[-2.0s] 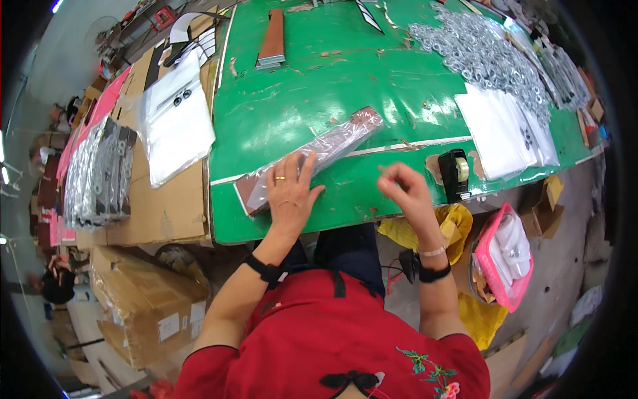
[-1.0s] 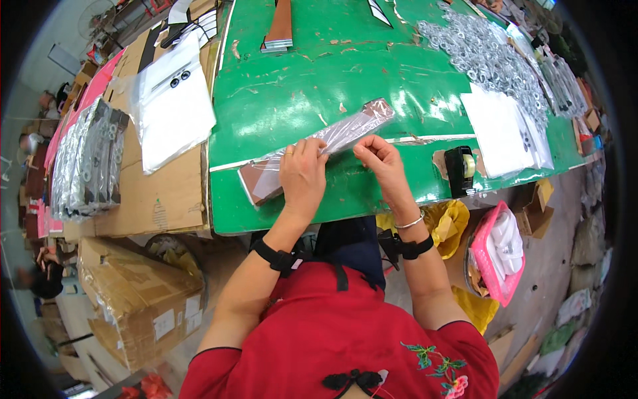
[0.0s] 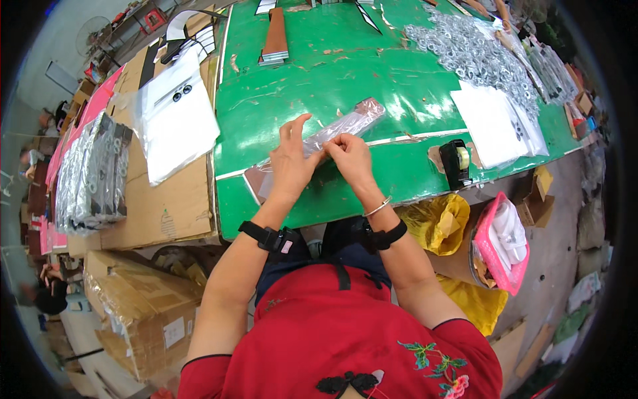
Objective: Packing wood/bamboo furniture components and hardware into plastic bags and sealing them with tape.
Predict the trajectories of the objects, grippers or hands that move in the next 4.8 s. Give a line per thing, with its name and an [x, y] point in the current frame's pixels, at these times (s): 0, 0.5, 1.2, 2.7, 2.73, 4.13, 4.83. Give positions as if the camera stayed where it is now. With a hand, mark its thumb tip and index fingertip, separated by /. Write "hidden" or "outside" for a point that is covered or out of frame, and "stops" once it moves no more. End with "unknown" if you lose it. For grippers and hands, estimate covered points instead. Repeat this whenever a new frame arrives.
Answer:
plastic-wrapped pack of wooden parts: [317, 145] [317, 148] [320, 146] [321, 147] [320, 147] [291, 148] [293, 138]
left hand: [324, 151]/[308, 118] [328, 153]/[325, 145] [325, 155]/[321, 146] [324, 157]/[318, 146] [324, 158]/[319, 146] [278, 201]/[250, 159] [257, 185]/[253, 169]
right hand: [325, 143]/[330, 149] [331, 142]/[339, 146] [351, 168]/[353, 165] [333, 158]/[338, 172] [333, 158]/[338, 172] [358, 173]/[353, 167] [328, 167]/[323, 155]

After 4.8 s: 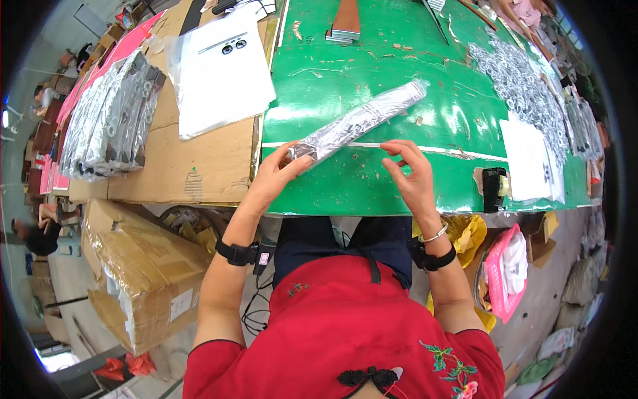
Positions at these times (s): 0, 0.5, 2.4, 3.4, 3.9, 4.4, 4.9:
plastic-wrapped pack of wooden parts: [357, 123] [357, 128] [238, 141] [163, 117] [164, 106] [163, 105] [158, 107]
left hand: [310, 162]/[304, 144] [286, 162]/[282, 155] [183, 162]/[209, 140] [170, 140]/[153, 123] [164, 129]/[160, 110] [163, 127]/[158, 106] [164, 132]/[164, 105]
right hand: [387, 161]/[386, 148] [377, 172]/[376, 160] [315, 196]/[317, 163] [312, 180]/[306, 169] [315, 178]/[309, 171] [323, 180]/[317, 173] [323, 177]/[317, 173]

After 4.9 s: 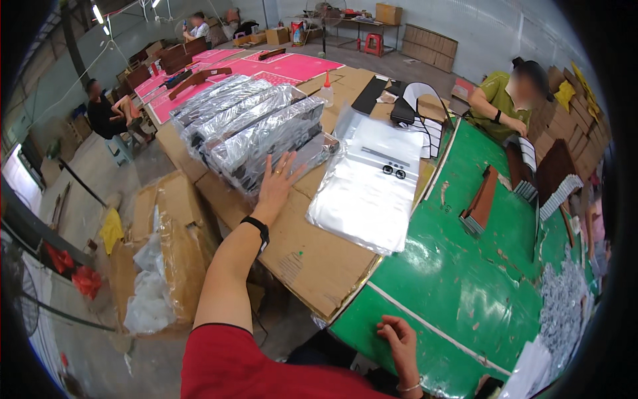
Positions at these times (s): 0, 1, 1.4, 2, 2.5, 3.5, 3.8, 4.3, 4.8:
plastic-wrapped pack of wooden parts: [299, 163] [293, 155] [285, 147] [279, 149] stops
thin translucent plastic sheet: hidden hidden hidden hidden hidden hidden hidden [161, 284] [155, 246]
left hand: [287, 184]/[304, 164] [282, 179]/[295, 156] [271, 170]/[284, 148] [289, 161]/[290, 136] outside [382, 339]/[401, 329] [239, 314]/[250, 301] [156, 309]/[156, 294] [111, 239]/[122, 236]
right hand: [387, 326]/[384, 319] [394, 331]/[388, 326] [396, 333]/[390, 329] [388, 329]/[386, 322] [379, 316]/[377, 307] [390, 312]/[387, 304] [390, 312]/[387, 305] [392, 312]/[389, 304] [387, 320]/[388, 310]

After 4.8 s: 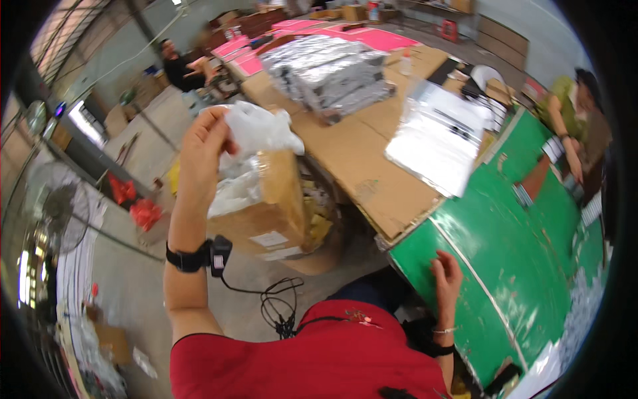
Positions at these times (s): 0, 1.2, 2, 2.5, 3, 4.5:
thin translucent plastic sheet: [259, 128] [454, 279] [482, 264] [465, 267] [477, 256] [462, 265]
stack of brown wooden slats: [533, 181] [533, 181] [533, 181] [533, 181] [533, 181] [504, 227]
left hand: [221, 118]/[231, 116] [450, 243]/[456, 237] [464, 240]/[480, 226] [423, 286]/[461, 275] [432, 283]/[460, 277] [453, 303]/[479, 287]
right hand: [436, 262]/[438, 252] [467, 274]/[469, 269] [485, 289]/[489, 289] [469, 286]/[481, 268] [521, 300]/[528, 278] [500, 297]/[503, 258]

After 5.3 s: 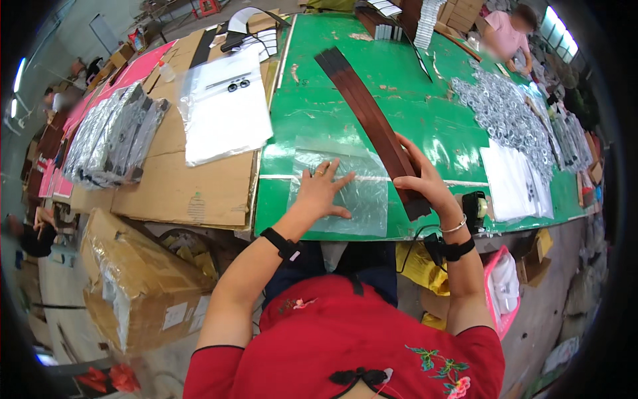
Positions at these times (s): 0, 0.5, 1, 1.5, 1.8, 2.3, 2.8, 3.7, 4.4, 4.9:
thin translucent plastic sheet: [341, 188] [342, 181] [340, 178] [329, 188] [332, 180] [340, 167] [340, 167] [338, 169] [349, 173] [348, 178]
stack of brown wooden slats: [377, 128] [338, 175] [327, 182] [354, 146] [348, 169] [321, 185] [319, 179] [366, 152] [422, 138] [338, 196]
left hand: [346, 221]/[352, 175] [317, 238]/[319, 212] [304, 230]/[308, 212] [326, 178]/[323, 176] [308, 160]/[306, 157] [250, 193]/[251, 190] [291, 198]/[292, 186] [322, 218]/[331, 191] [321, 178]/[334, 156] [322, 209]/[348, 181]
right hand: [394, 183]/[394, 139] [379, 207]/[364, 162] [363, 216]/[353, 173] [388, 213]/[387, 161] [382, 231]/[387, 181] [362, 215]/[354, 176] [357, 216]/[354, 172] [378, 182]/[378, 154] [431, 189]/[422, 160] [398, 194]/[379, 194]

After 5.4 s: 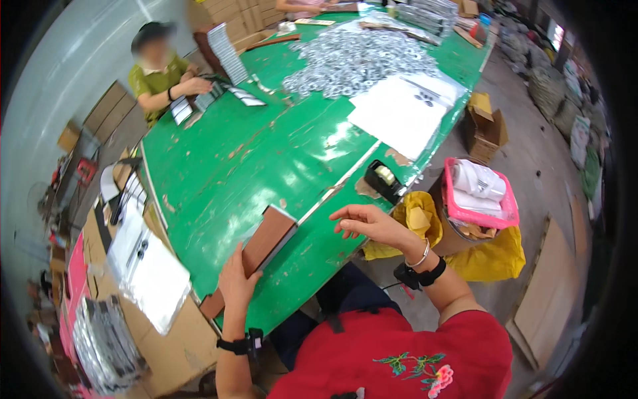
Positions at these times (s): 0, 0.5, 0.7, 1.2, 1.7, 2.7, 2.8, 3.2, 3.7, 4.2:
left hand: [259, 276]/[240, 246] [266, 270]/[247, 246] [297, 286]/[294, 272] [287, 274]/[289, 257] [294, 279]/[292, 259] [290, 291]/[289, 279] stops
right hand: [342, 224]/[333, 223] [317, 223]/[318, 229] [313, 223]/[319, 231] [314, 222]/[311, 217] [441, 55]/[434, 51] [399, 116]/[398, 116] stops

